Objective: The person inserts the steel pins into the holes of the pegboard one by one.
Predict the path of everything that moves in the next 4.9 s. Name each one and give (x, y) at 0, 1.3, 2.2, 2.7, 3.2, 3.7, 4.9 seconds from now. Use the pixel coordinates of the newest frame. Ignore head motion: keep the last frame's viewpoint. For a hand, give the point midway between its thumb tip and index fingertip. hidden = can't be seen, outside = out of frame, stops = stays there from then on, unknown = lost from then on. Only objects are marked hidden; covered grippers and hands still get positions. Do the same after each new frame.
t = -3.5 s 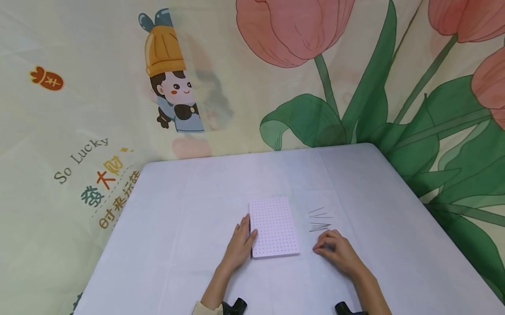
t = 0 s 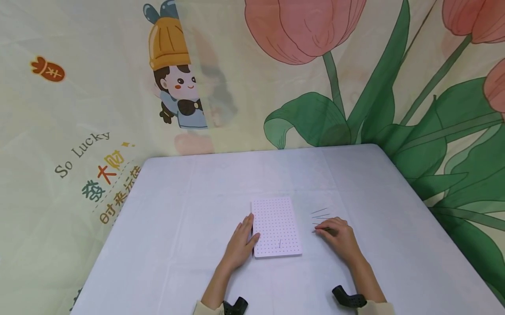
thin steel pin: hidden (317, 233) (316, 232) (302, 230) (281, 239) stops
right hand: (315, 231) (316, 234) (314, 231) (300, 227) (281, 236) (279, 240) (282, 240)

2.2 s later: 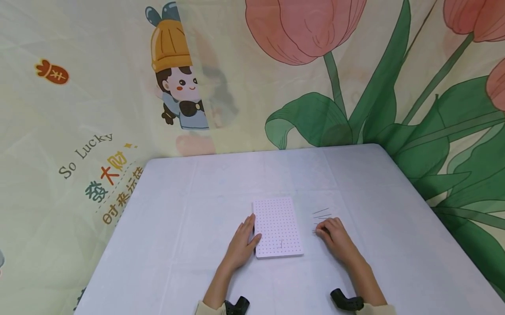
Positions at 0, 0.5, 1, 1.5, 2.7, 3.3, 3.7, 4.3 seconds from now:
thin steel pin: (317, 232) (303, 230) (282, 239) stops
right hand: (316, 231) (301, 227) (283, 235) (281, 240) (284, 240) (322, 227) (319, 233) (318, 234)

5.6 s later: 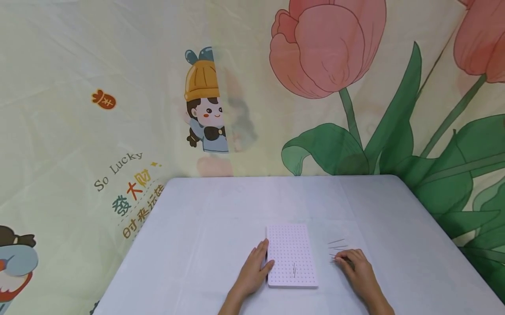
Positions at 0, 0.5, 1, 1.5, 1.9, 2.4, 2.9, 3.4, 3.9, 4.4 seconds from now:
thin steel pin: (335, 260) (334, 254) (300, 262) (293, 267) stops
right hand: (336, 259) (333, 250) (301, 256) (293, 262) (292, 265) (292, 265) (303, 258) (335, 259) (335, 262) (334, 263)

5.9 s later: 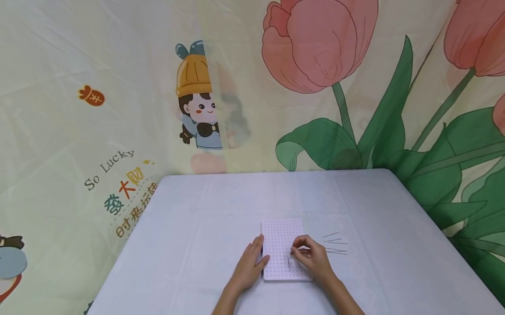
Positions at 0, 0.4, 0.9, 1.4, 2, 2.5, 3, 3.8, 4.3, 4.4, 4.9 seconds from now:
thin steel pin: (338, 253) (338, 253) (338, 253) (338, 253) (334, 252) (332, 252) (332, 253) (332, 251) (307, 245) (295, 250) (288, 255)
right hand: (292, 248) (287, 255) (286, 257) (289, 257) (326, 249) (333, 254) (333, 254) (331, 252) (306, 242) (296, 245) (288, 251)

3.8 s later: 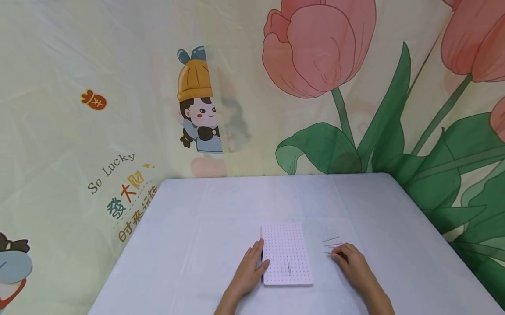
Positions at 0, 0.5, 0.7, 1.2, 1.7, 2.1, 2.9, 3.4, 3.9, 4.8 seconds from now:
thin steel pin: (332, 255) (307, 248) (295, 254) (288, 259) stops
right hand: (331, 256) (306, 246) (296, 249) (288, 255) (287, 256) (286, 257) (307, 248) (326, 254) (332, 256) (332, 256)

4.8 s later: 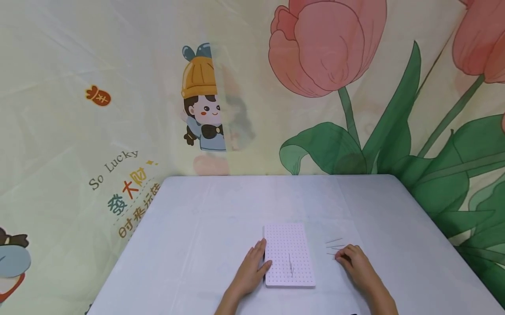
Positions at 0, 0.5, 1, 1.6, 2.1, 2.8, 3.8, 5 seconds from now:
thin steel pin: (336, 256) (313, 250) (289, 254) stops
thin steel pin: (331, 254) (331, 254) (331, 254) (331, 254) (331, 254) hidden (333, 251) (302, 244)
right hand: (336, 258) (312, 246) (291, 247) (289, 251) (288, 252) (319, 243) (332, 254) (299, 241)

